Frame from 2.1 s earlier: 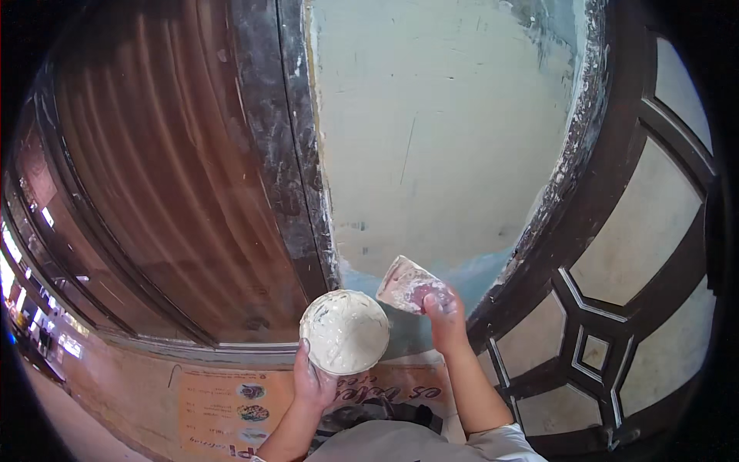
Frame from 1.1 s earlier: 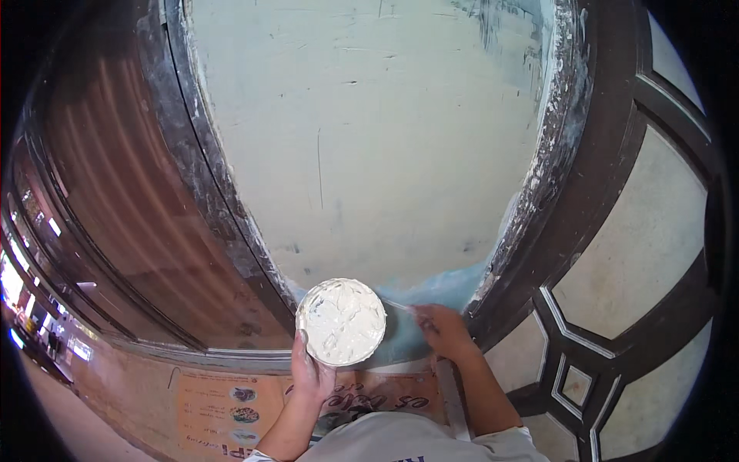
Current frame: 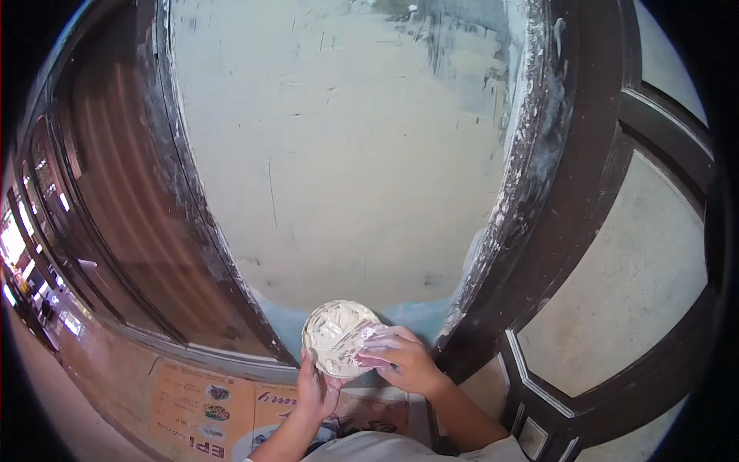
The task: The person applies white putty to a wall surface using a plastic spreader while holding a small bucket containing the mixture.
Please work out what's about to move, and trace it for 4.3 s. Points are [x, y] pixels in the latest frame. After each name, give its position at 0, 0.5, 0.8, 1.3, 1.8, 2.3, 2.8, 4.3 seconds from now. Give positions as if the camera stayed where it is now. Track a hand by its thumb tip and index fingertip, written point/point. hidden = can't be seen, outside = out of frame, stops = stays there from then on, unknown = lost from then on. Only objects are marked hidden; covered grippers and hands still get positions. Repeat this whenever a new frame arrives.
small round bucket of white putty: [341, 338] [349, 337] [335, 341] [327, 345] [334, 345] [329, 348] [331, 345] [312, 320]
putty-covered red plastic spreader: [366, 346] [427, 314] [437, 305] [480, 112] [485, 98] [427, 324] [424, 312] [330, 331]
left hand: [306, 346]/[329, 332] [310, 346]/[332, 331] [295, 349]/[319, 333] [289, 349]/[312, 335] [295, 348]/[318, 335] [292, 350]/[315, 338] [292, 348]/[315, 334] [276, 323]/[301, 312]
right hand: [377, 367]/[363, 352] [442, 323]/[438, 310] [450, 312]/[450, 299] [479, 154]/[467, 119] [486, 138]/[473, 101] [425, 338]/[420, 320] [431, 324]/[432, 312] [337, 359]/[318, 342]

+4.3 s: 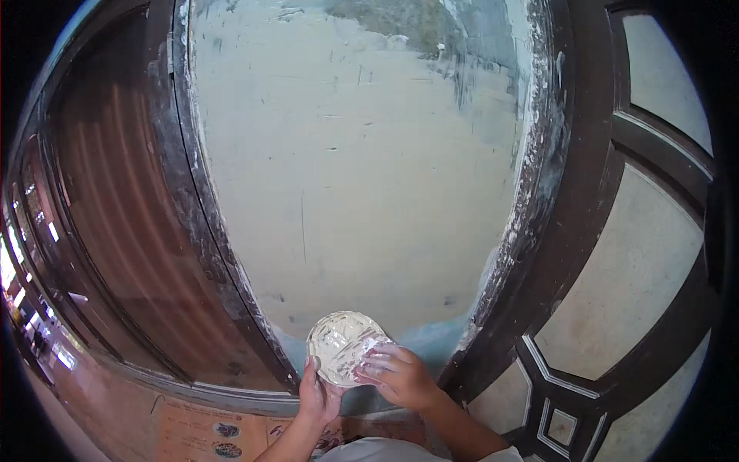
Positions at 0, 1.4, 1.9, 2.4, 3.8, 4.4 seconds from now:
small round bucket of white putty: [345, 348] [278, 349] [262, 362] [254, 360] [244, 357] [260, 365]
putty-covered red plastic spreader: [367, 356] [386, 289] [395, 113] [290, 45] [365, 38] [398, 248]
left hand: [311, 355]/[331, 341] [239, 353]/[266, 334] [241, 361]/[263, 342] [231, 364]/[248, 346] [219, 355]/[235, 338] [232, 360]/[253, 343]
right hand: [376, 382]/[359, 368] [405, 298]/[406, 281] [412, 143]/[413, 116] [310, 51]/[281, 42] [379, 84]/[352, 56] [395, 271]/[384, 250]

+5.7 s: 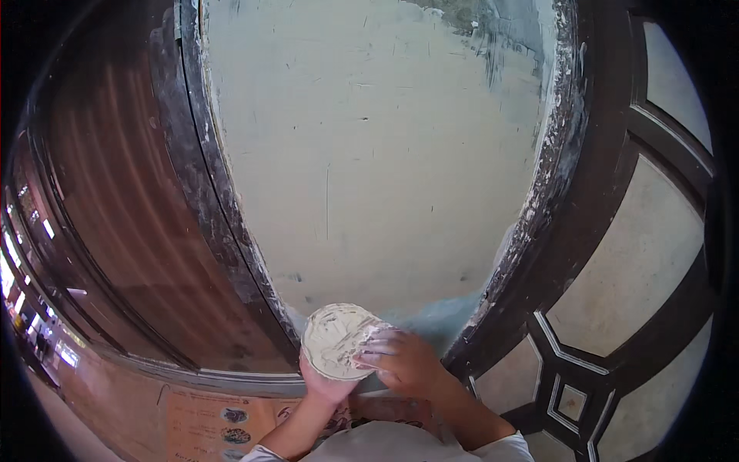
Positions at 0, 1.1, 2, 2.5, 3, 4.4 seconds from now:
small round bucket of white putty: [341, 341] [395, 356] [385, 371] [324, 381] [293, 382] [281, 380]
putty-covered red plastic spreader: [367, 344] [451, 318] [441, 320] [374, 283] [355, 256] [452, 208]
left hand: [309, 333]/[344, 315] [361, 350]/[388, 330] [352, 369]/[377, 347] [289, 378]/[316, 357] [260, 375]/[286, 360] [249, 370]/[273, 356]
right hand: [377, 370]/[357, 357] [464, 321]/[458, 311] [450, 327]/[444, 318] [389, 311]/[372, 297] [354, 287]/[339, 269] [447, 245]/[444, 218]

